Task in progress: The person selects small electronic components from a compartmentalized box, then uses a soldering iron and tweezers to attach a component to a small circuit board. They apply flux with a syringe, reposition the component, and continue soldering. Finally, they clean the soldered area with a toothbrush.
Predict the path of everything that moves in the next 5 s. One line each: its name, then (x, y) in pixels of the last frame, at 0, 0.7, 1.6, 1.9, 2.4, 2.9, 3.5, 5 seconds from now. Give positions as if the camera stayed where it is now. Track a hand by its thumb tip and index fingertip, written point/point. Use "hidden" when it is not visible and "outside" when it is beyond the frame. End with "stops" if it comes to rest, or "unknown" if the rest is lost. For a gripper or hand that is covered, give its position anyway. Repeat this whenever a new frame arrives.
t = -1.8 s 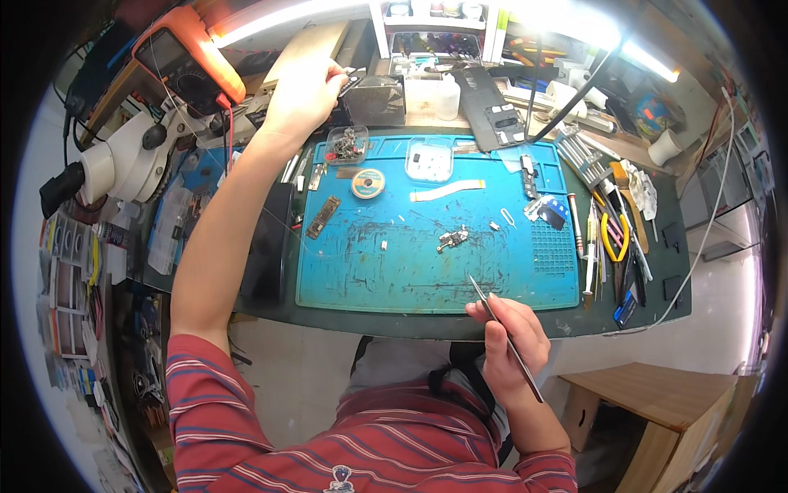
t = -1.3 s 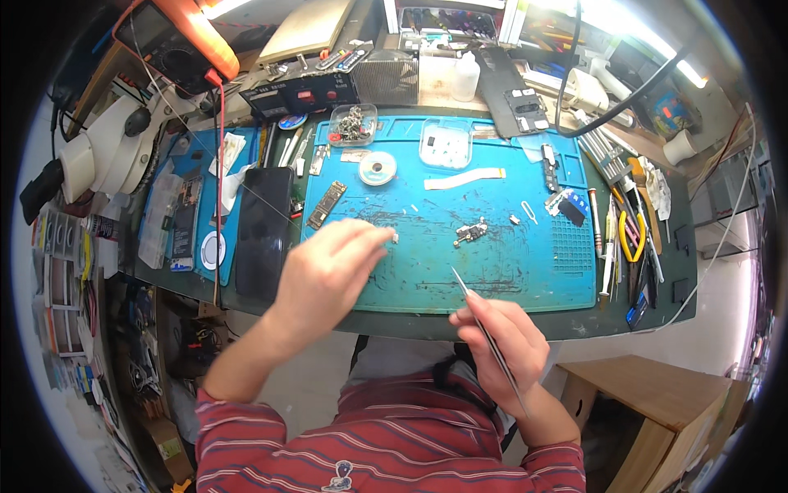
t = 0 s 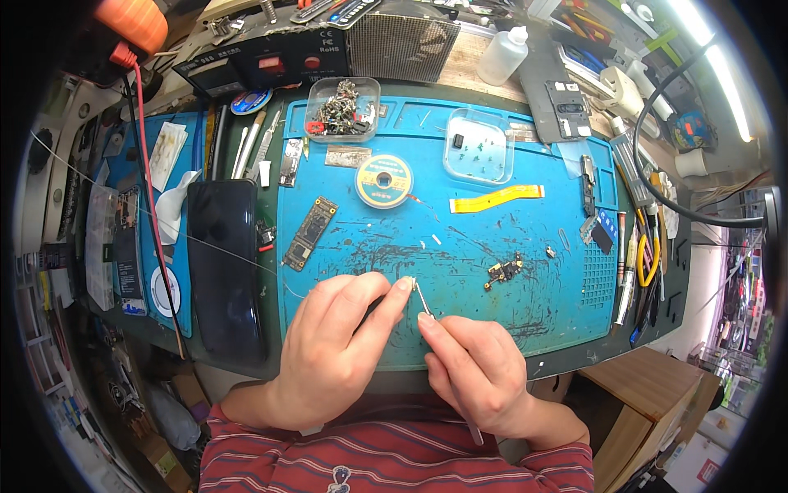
metal tweezers: (447, 361) (446, 362) (444, 362) (447, 363) (446, 365) (444, 363) (443, 360) (601, 288)

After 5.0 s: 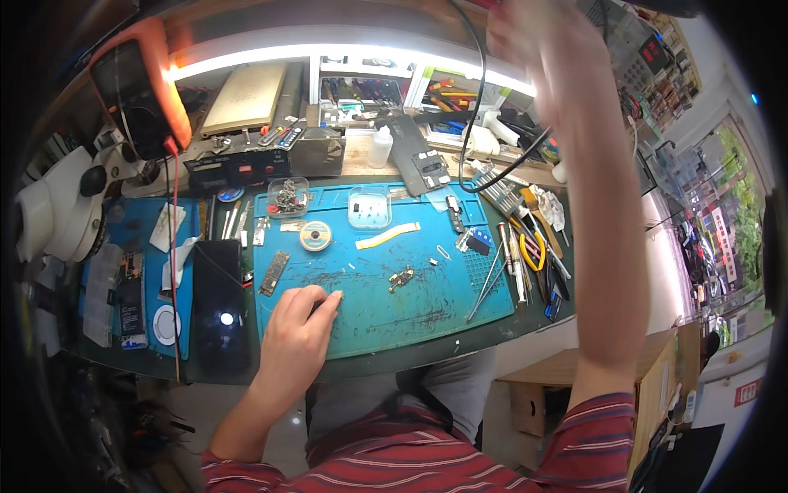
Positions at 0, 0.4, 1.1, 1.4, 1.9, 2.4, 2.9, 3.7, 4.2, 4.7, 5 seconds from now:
yellow and blue soldering iron: hidden hidden (630, 38) (508, 303) (437, 318) (431, 319) (431, 320) (438, 307) (431, 310) stops
left hand: (336, 315)/(343, 297) (340, 316)/(344, 298) (344, 314)/(351, 295) (336, 319)/(344, 297) (333, 331)/(343, 301) (333, 334)/(343, 302) stops
right hand: outside outside (638, 29)/(626, 39) (497, 310)/(503, 272) (438, 306)/(425, 310) (429, 311)/(419, 310) (429, 313)/(419, 309) (442, 297)/(431, 296) (433, 302)/(425, 303) stops

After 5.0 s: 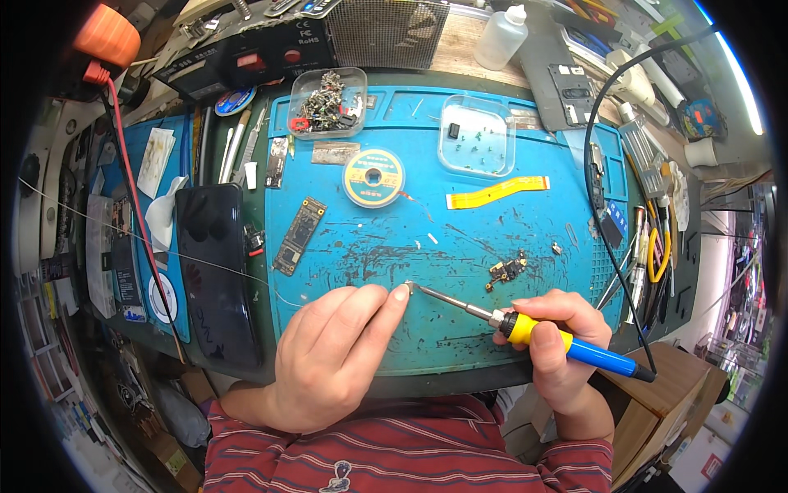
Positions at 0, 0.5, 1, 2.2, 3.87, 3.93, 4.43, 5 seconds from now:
yellow and blue soldering iron: (523, 329) (523, 330) (523, 334) (536, 317) stops
right hand: (530, 331)/(516, 308) (530, 332)/(516, 309) (529, 334)/(517, 311) (545, 307)/(533, 294) (543, 306)/(528, 294) (545, 305)/(528, 295) (537, 310)/(524, 298) (535, 310)/(523, 298)

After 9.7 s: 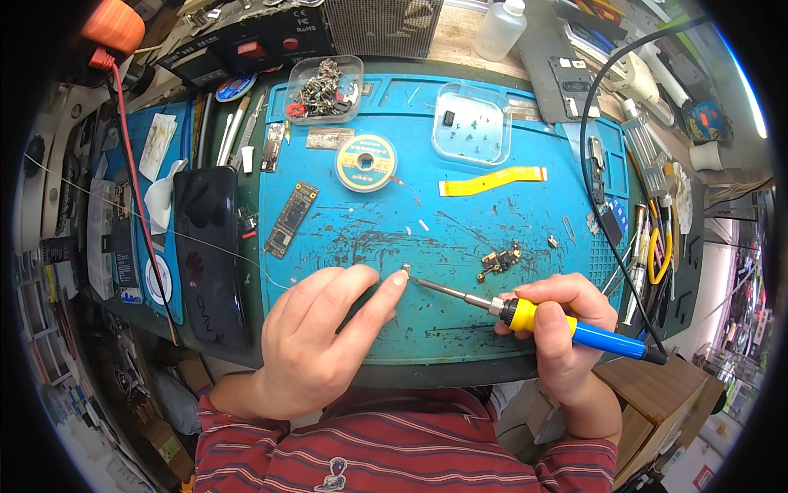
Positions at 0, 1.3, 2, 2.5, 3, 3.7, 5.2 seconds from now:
tiny silver connector: hidden (405, 270) (406, 271) (404, 263) (400, 260) (396, 254) (510, 226)
small black circuit board: (500, 260) (500, 260) (500, 260) (500, 260) (500, 260) (500, 260) (521, 225)

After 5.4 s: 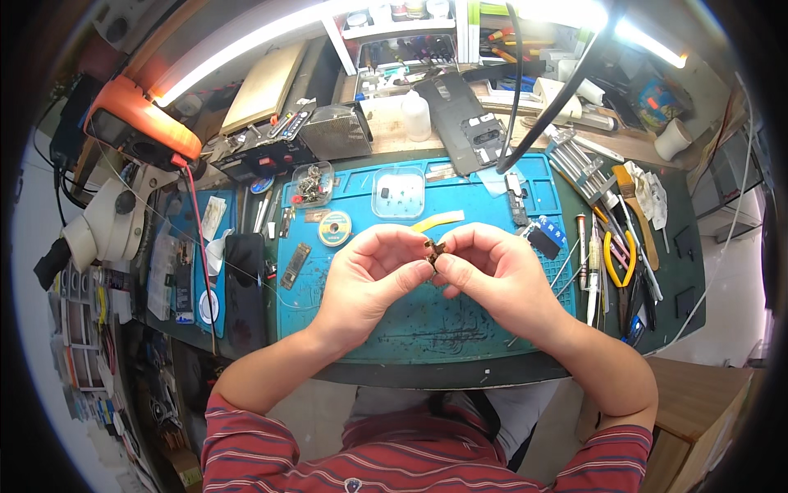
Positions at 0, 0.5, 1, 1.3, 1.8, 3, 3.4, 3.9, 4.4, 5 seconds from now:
tiny silver connector: (428, 259) (413, 240) (418, 244) (411, 249) (421, 252) (420, 255) (419, 255) (402, 248) hidden hidden
small black circuit board: (435, 254) (439, 246) (440, 246) (439, 247) (434, 251) (429, 257) (428, 258) (423, 275) (436, 277) (436, 277)
left hand: (421, 269)/(418, 241) (403, 246)/(402, 218) (408, 254)/(402, 216) (405, 256)/(396, 219) (410, 261)/(405, 222) (414, 260)/(409, 223) (413, 260)/(410, 224) (395, 254)/(401, 234) (380, 314)/(381, 309) (377, 304)/(374, 299)
right hand: (440, 264)/(435, 255) (444, 258)/(439, 247) (447, 257)/(436, 238) (445, 258)/(434, 239) (442, 260)/(436, 240) (440, 270)/(434, 250) (440, 271)/(432, 250) (435, 282)/(440, 264) (649, 262)/(651, 257) (624, 287)/(643, 268)

